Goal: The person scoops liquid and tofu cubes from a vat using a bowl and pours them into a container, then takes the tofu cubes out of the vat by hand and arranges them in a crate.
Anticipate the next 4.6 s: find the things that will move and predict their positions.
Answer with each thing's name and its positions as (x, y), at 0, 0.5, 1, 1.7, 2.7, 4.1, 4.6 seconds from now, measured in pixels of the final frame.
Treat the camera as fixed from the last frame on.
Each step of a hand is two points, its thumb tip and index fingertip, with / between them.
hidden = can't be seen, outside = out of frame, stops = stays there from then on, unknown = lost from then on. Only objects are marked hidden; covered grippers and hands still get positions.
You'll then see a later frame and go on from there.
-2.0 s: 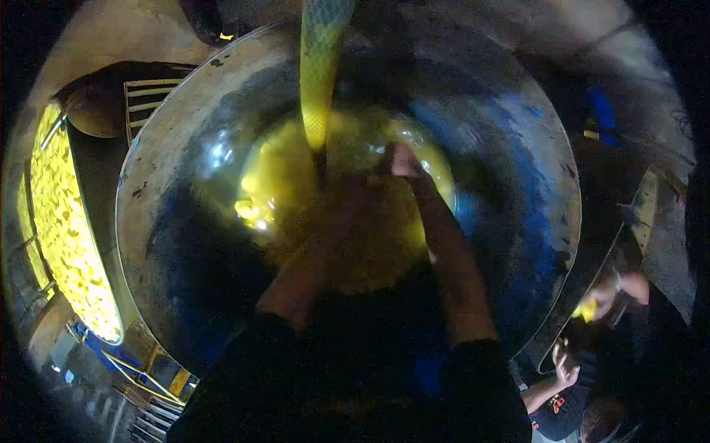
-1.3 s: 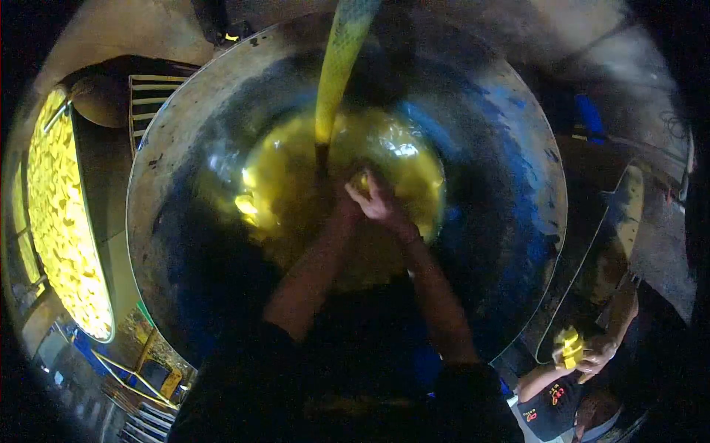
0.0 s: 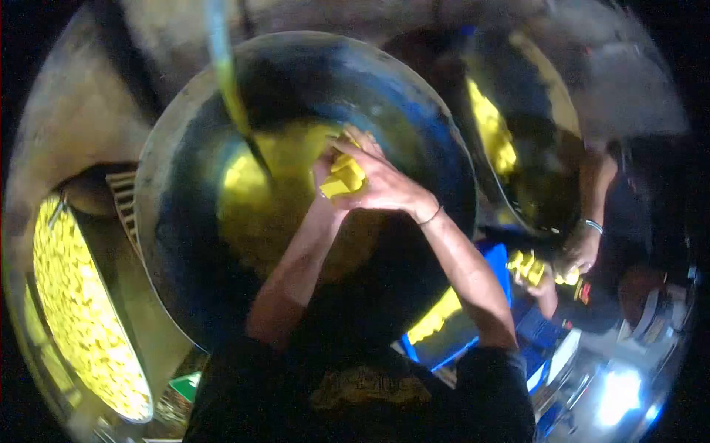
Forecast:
handful of yellow tofu cubes: (344, 177) (498, 319) (457, 297) hidden hidden hidden hidden
left hand: (321, 143)/(350, 138) (498, 257)/(501, 214) (455, 294)/(463, 283) (432, 295)/(439, 284) (294, 254)/(291, 248) (322, 191)/(319, 184) (312, 186)/(309, 178)
right hand: (342, 202)/(335, 142) (499, 322)/(493, 304) (448, 292)/(456, 302) (436, 303)/(436, 299) (336, 240)/(332, 228) (282, 152)/(285, 148) (308, 170)/(311, 168)

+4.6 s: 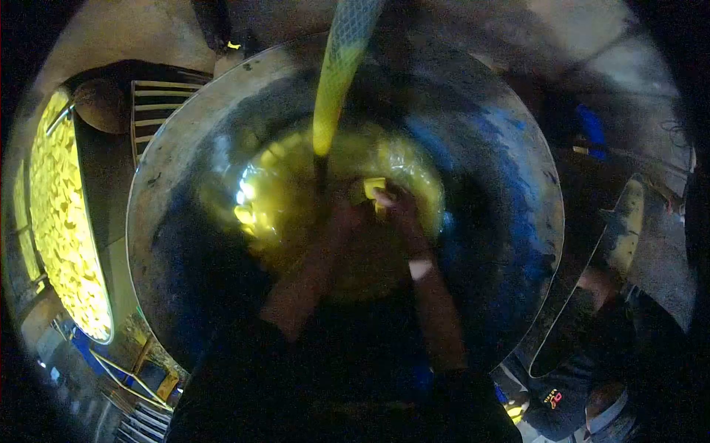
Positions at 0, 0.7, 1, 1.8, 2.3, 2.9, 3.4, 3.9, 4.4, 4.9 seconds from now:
handful of yellow tofu cubes: (371, 192) (354, 196) (343, 195) (439, 283) (469, 401) hidden hidden hidden hidden hidden
left hand: (366, 198)/(366, 185) (349, 185)/(352, 177) (329, 190)/(339, 183) (424, 219)/(460, 223) (494, 397)/(527, 382) (478, 376)/(514, 368) (473, 325)/(485, 294) (331, 270)/(328, 262) (343, 202)/(342, 198) (363, 167)/(361, 166)
right hand: (375, 191)/(377, 185) (339, 189)/(355, 186) (372, 147)/(382, 145) (425, 313)/(465, 253) (477, 407)/(479, 392) (441, 310)/(445, 319) (458, 339)/(462, 332) (383, 264)/(380, 246) (367, 233)/(368, 224) (372, 137)/(380, 131)

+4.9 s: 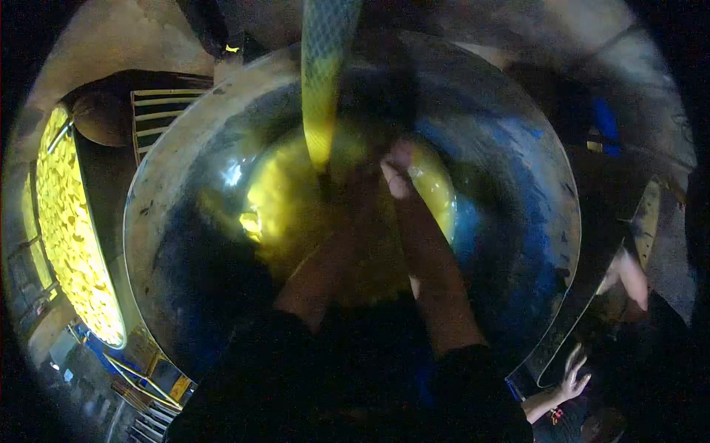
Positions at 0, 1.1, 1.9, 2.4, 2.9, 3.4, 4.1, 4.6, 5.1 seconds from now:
handful of yellow tofu cubes: hidden (356, 211) (365, 228) (494, 427) (426, 393) (395, 375) hidden hidden hidden
left hand: (370, 178)/(369, 175) (344, 194)/(356, 190) (349, 195)/(376, 191) (524, 397)/(527, 409) (487, 403)/(519, 395) (476, 368)/(497, 346) (327, 276)/(324, 265) (360, 209)/(361, 207) (364, 198)/(367, 198)
right hand: (380, 145)/(389, 138) (360, 173)/(369, 157) (365, 268)/(372, 237) (473, 442)/(507, 412) (440, 394)/(436, 383) (409, 360)/(415, 356) (375, 270)/(377, 256) (394, 227)/(392, 221) (391, 165)/(393, 165)

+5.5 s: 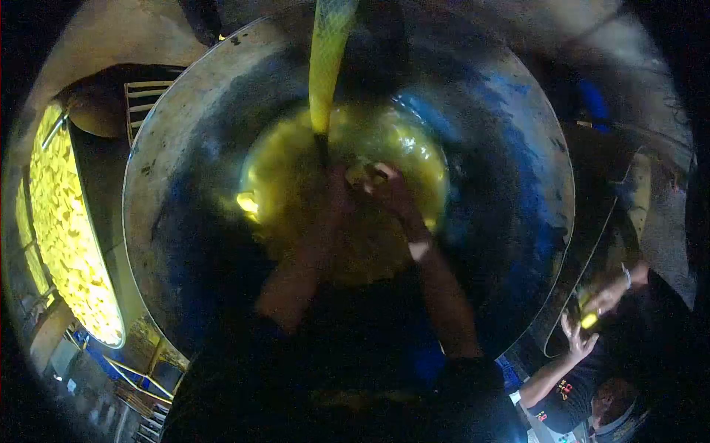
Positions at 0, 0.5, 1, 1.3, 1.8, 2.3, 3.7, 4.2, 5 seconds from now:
handful of yellow tofu cubes: (361, 176) (347, 190) (339, 191) (380, 209) (507, 419) hidden hidden hidden hidden
left hand: (348, 168)/(354, 168) (331, 176)/(341, 175) (320, 180)/(338, 179) (365, 171)/(387, 172) (537, 396)/(543, 351) (510, 371)/(539, 350) (371, 207)/(366, 194) (376, 196)/(370, 183) (363, 164)/(350, 153)
right hand: (364, 183)/(373, 162) (344, 167)/(350, 150) (354, 185)/(353, 169) (372, 248)/(385, 199) (502, 431)/(515, 400) (389, 317)/(394, 313) (388, 196)/(386, 181) (345, 114)/(351, 103) (359, 171)/(368, 154)

